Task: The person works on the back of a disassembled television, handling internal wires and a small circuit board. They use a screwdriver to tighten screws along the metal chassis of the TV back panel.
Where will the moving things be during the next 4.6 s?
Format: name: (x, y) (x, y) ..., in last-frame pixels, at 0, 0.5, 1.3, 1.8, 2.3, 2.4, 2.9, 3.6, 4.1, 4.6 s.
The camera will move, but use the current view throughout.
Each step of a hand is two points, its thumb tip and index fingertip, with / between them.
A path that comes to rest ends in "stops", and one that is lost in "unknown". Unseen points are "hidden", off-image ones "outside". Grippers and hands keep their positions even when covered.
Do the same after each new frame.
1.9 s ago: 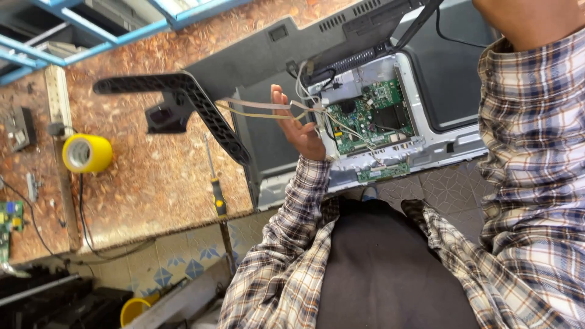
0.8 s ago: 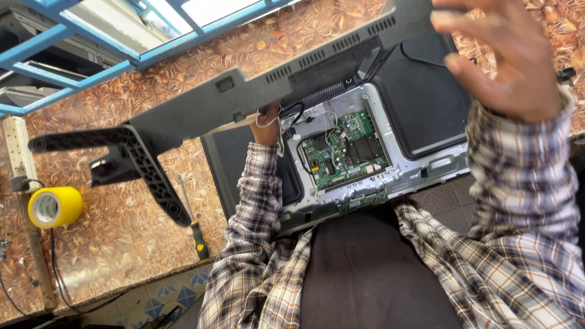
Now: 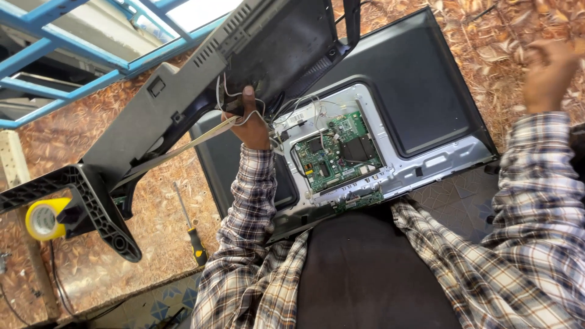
black plastic TV back cover: (242, 64) (253, 75) (366, 166) (455, 256) (469, 316) (467, 324) outside outside outside outside
black power cord with plug: (465, 77) (476, 117) (397, 194) (422, 263) (409, 279) (407, 281) (404, 298) outside outside outside
left hand: (250, 88)/(245, 82) (255, 110)/(256, 116) (322, 188)/(312, 176) (410, 247)/(400, 242) (482, 288)/(471, 274) (482, 303)/(473, 274) outside outside/(463, 328) (476, 297)/(478, 282) (465, 275)/(465, 260)
right hand: (530, 56)/(527, 52) (547, 76)/(522, 41) (439, 224)/(442, 240) outside/(471, 299) outside outside outside outside outside outside

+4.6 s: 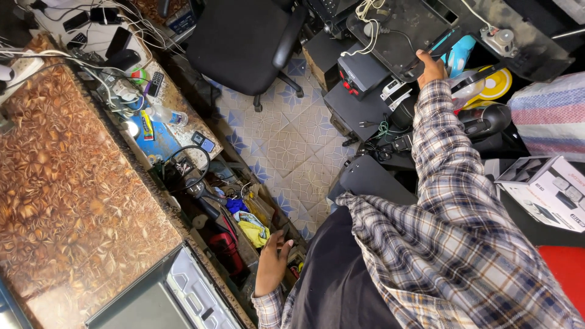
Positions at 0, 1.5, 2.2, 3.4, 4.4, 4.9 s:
left hand: (290, 242)/(284, 231) (299, 278)/(289, 275) outside outside outside outside
right hand: (419, 47)/(435, 55) (312, 170)/(309, 163) (229, 264)/(220, 251) (200, 289)/(201, 286) outside outside

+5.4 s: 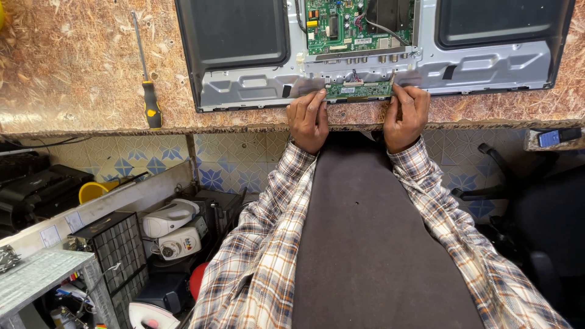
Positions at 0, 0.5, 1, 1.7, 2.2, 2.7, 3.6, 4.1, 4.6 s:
right hand: (397, 96)/(395, 86) (398, 95)/(393, 82) (398, 95)/(393, 81) (399, 95)/(392, 83) (401, 96)/(392, 80) (401, 98)/(392, 88) (403, 102)/(391, 110) stops

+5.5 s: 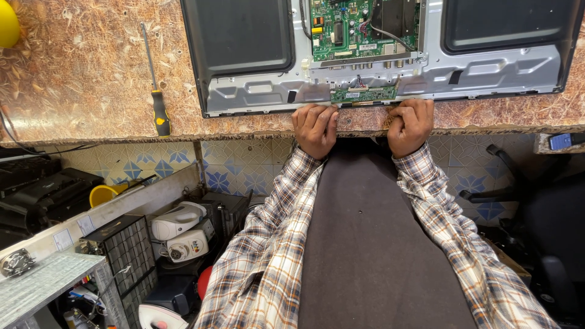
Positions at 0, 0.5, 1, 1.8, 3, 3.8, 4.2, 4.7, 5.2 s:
black and yellow screwdriver: (156, 91) (156, 91) (156, 91) (157, 94) (270, 175) (270, 176) (271, 176) stops
left hand: (337, 114)/(336, 106) (336, 114)/(334, 107) (330, 118)/(330, 112) (163, 105)/(151, 105) (240, 138)/(246, 119) stops
right hand: (406, 108)/(394, 117) (405, 108)/(394, 117) (406, 114)/(395, 109) (248, 169)/(236, 170) (263, 185)/(260, 187) (262, 186)/(260, 188) (263, 186)/(261, 188) (272, 184)/(260, 184) (271, 179)/(265, 180)

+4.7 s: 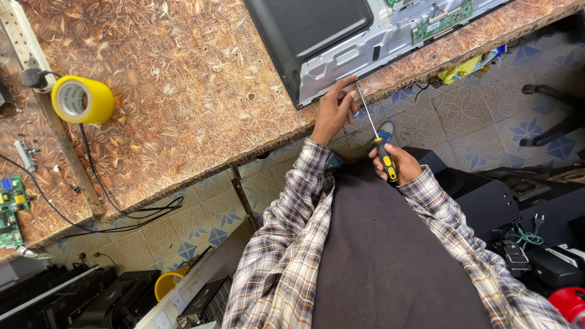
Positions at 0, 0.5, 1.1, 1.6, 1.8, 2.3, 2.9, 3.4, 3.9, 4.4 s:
right hand: (386, 144)/(370, 153) (382, 141)/(372, 149) (379, 141)/(368, 145) (380, 137)/(367, 142) (374, 141)/(371, 139) (376, 133)/(368, 138) (377, 125)/(367, 132) (375, 122)/(367, 130) (373, 119)/(368, 127) (377, 118)/(364, 132)

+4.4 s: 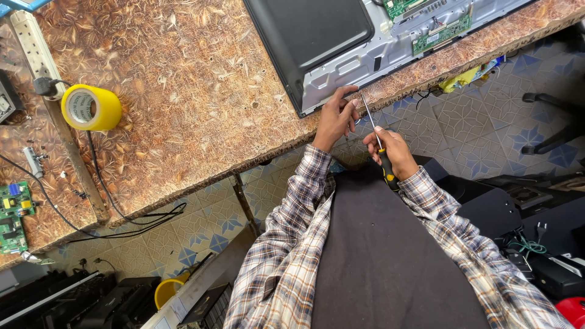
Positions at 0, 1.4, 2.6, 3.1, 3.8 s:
right hand: (378, 126)/(365, 140) (376, 126)/(364, 138) (369, 123)/(366, 128) (367, 119)/(367, 122) (363, 117)/(369, 120)

